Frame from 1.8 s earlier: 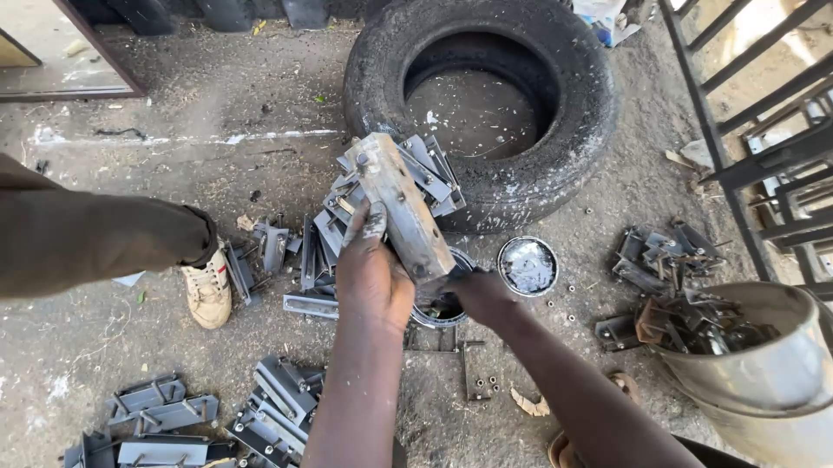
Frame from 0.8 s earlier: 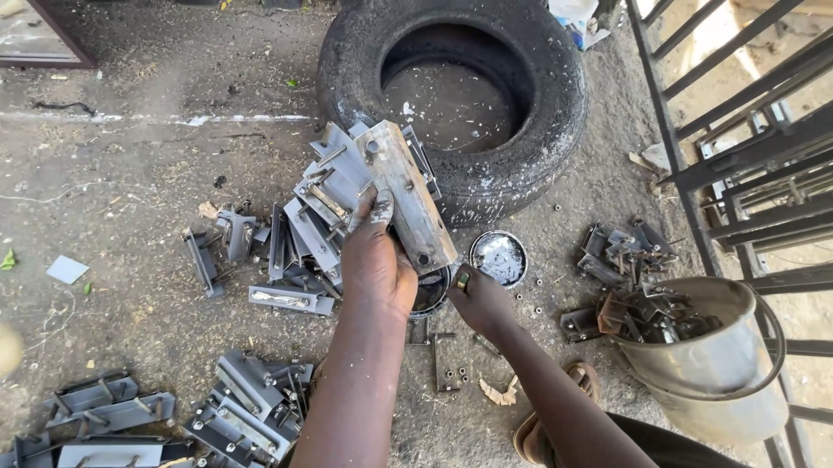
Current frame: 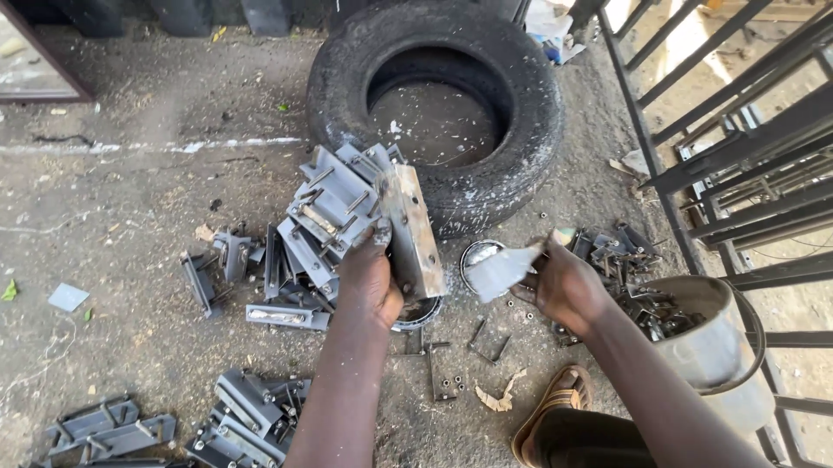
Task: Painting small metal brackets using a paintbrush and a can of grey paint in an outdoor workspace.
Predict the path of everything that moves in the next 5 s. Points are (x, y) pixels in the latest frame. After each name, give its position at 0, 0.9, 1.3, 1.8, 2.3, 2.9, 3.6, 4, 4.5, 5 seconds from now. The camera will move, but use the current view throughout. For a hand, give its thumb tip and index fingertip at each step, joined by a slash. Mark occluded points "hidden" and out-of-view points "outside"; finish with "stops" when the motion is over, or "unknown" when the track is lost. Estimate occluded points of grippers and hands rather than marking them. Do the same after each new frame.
metal angle bracket with holes: (411, 234) (461, 287) (422, 246) (431, 250) (471, 271) (476, 298) (474, 285) (479, 272) (439, 242) (443, 232)
paintbrush with green-tipped yellow handle: (523, 259) (570, 240) (520, 362) (518, 351) (562, 266) (568, 232) (576, 227) (589, 220) (523, 303) (539, 245)
left hand: (387, 219)/(389, 218) (446, 269)/(446, 249) (400, 241)/(384, 228) (427, 224)/(426, 233) (475, 248)/(470, 248) (472, 301)/(462, 283) (463, 287)/(453, 270) (463, 286)/(460, 267) (420, 240)/(427, 250) (441, 249)/(442, 251)
right hand: (551, 236)/(530, 247) (566, 253)/(549, 249) (493, 370)/(488, 353) (499, 360)/(495, 355) (544, 266)/(535, 262) (565, 236)/(558, 223) (565, 233)/(559, 221) (582, 234)/(578, 220) (512, 303)/(495, 293) (534, 254)/(533, 228)

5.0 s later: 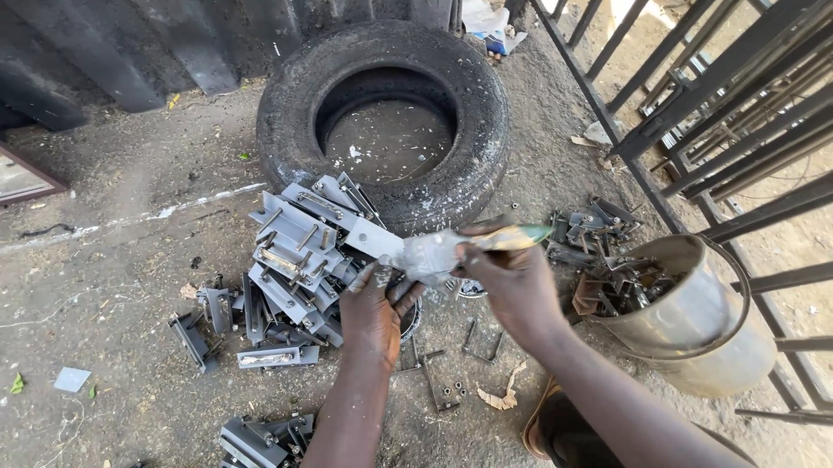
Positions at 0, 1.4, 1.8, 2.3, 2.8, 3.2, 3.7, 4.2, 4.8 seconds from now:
metal angle bracket with holes: (388, 250) (419, 275) (417, 265) (424, 264) (401, 244) (402, 249) (400, 249) (419, 251) (438, 269)
paintbrush with green-tipped yellow handle: (469, 246) (483, 229) (476, 243) (471, 248) (465, 254) (479, 244) (484, 267) (475, 280) (482, 251)
left hand: (388, 266)/(391, 268) (375, 263)/(415, 268) (350, 263)/(405, 258) (347, 264)/(407, 264) (334, 252)/(387, 250) (383, 252)/(396, 247) (380, 247)/(395, 248) (400, 255)/(410, 260) (417, 261)/(431, 262)
right hand: (464, 256)/(462, 231) (470, 245)/(468, 229) (465, 248)/(461, 236) (473, 255)/(466, 242) (456, 253)/(450, 245) (470, 248)/(462, 241) (484, 267)/(481, 260) (466, 281)/(462, 274) (487, 260)/(479, 253)

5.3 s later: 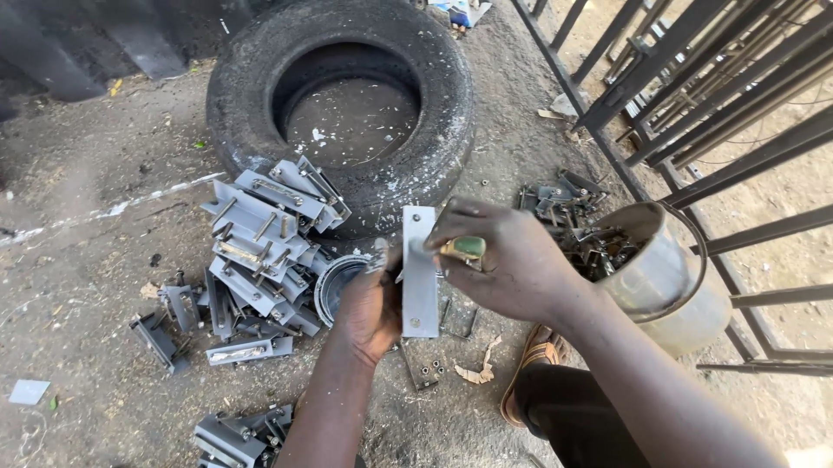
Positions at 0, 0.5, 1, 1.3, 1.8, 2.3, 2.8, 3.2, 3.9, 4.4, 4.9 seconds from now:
metal angle bracket with holes: (419, 272) (407, 260) (411, 252) (407, 242) (419, 236) (415, 229) (753, 291) outside (690, 366) (518, 286) (424, 276)
paintbrush with green-tipped yellow handle: (448, 247) (476, 192) (489, 172) (520, 148) (535, 183) (548, 233) (756, 384) (744, 379) outside (825, 329) (635, 280)
left hand: (383, 249)/(412, 252) (397, 268)/(418, 279) (394, 240)/(399, 216) (375, 243)/(394, 212) (370, 225)/(405, 204) (365, 222)/(399, 200) (695, 230)/(762, 246) outside (649, 250)/(645, 261) (459, 241)/(523, 234) (362, 234)/(413, 251)
right hand: (449, 250)/(429, 249) (462, 195)/(466, 169) (474, 174)/(469, 163) (516, 141)/(512, 134) (540, 174)/(533, 170) (546, 225)/(538, 217) (686, 320)/(691, 315) (738, 361)/(723, 360) outside unknown

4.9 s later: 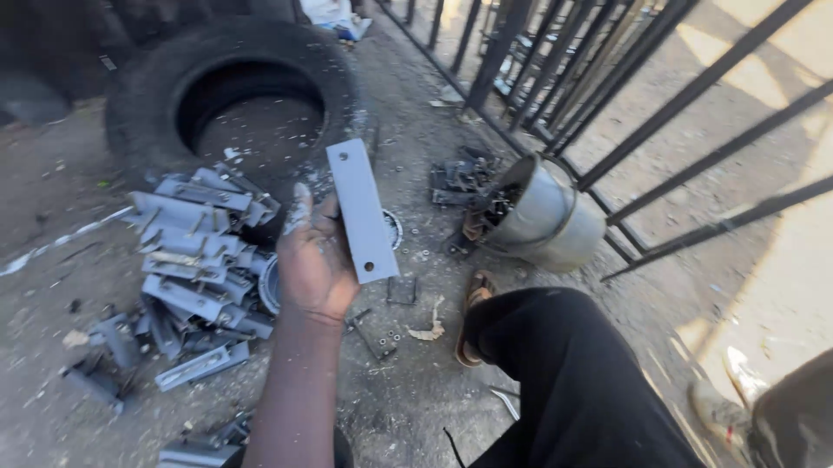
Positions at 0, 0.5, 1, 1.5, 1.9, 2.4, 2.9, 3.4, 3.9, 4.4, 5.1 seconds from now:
metal angle bracket with holes: (362, 211) (312, 203) (396, 259) (390, 253) (370, 230) (377, 226) (377, 228) (370, 236) (197, 247) (138, 260) (176, 233)
paintbrush with green-tipped yellow handle: (516, 184) (409, 183) (429, 160) (466, 133) (431, 230) (420, 226) (423, 229) (421, 230) (341, 243) (295, 285) (313, 263)
left hand: (305, 187)/(349, 191) (289, 215)/(302, 186) (319, 222)/(374, 247) (321, 223)/(369, 238) (294, 217)/(343, 228) (309, 199)/(352, 215) (398, 240)/(371, 231) (386, 236)/(369, 231) (173, 265)/(183, 237) (121, 280)/(132, 247) (158, 251)/(181, 218)

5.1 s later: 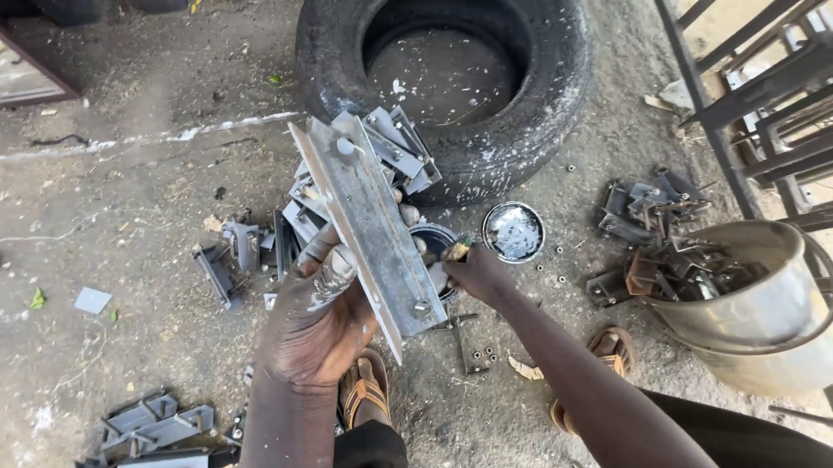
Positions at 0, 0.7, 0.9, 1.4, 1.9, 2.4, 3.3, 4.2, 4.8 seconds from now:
metal angle bracket with holes: (368, 231) (479, 257) (521, 268) (489, 237) (528, 268) (519, 241) (474, 214) (483, 211) (490, 222)
paintbrush with green-tipped yellow handle: (453, 259) (663, 233) (684, 175) (631, 239) (770, 141) (731, 140) (648, 267) (651, 279) (670, 253)
left hand: (347, 260)/(374, 205) (445, 273)/(482, 235) (494, 282)/(505, 243) (466, 260)/(471, 221) (514, 281)/(522, 255) (504, 256)/(510, 229) (468, 220)/(479, 191) (466, 216)/(478, 194) (478, 236)/(479, 203)
right hand: (447, 270)/(455, 275) (681, 217)/(671, 211) (677, 187)/(662, 169) (627, 266)/(607, 244) (741, 145)/(722, 138) (700, 162)/(700, 145) (634, 285)/(623, 270) (644, 294)/(628, 267) (671, 268)/(659, 252)

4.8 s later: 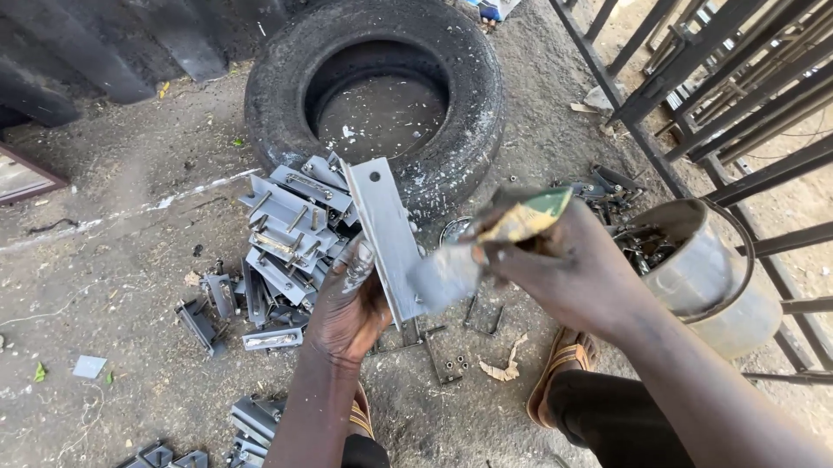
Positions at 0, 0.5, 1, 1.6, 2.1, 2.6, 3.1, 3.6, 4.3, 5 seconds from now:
metal angle bracket with holes: (385, 242) (357, 237) (379, 252) (420, 263) (419, 257) (425, 262) (418, 262) (409, 256) (329, 235) (314, 245)
paintbrush with green-tipped yellow handle: (487, 246) (466, 265) (464, 246) (486, 154) (509, 138) (526, 131) (520, 157) (502, 162) (445, 257) (464, 285)
left hand: (368, 255)/(380, 228) (340, 262)/(371, 214) (342, 280)/(396, 229) (389, 254)/(426, 239) (385, 257)/(425, 246) (388, 276)/(438, 252) (382, 276)/(431, 250) (371, 273)/(428, 234) (308, 262)/(339, 200) (286, 261)/(338, 202)
right hand: (489, 257)/(480, 246) (469, 263)/(461, 248) (479, 235)/(476, 228) (498, 164)/(489, 143) (513, 146)/(506, 128) (521, 143)/(521, 126) (507, 169)/(511, 153) (494, 179)/(497, 166) (457, 258)/(452, 248) (471, 286)/(458, 267)

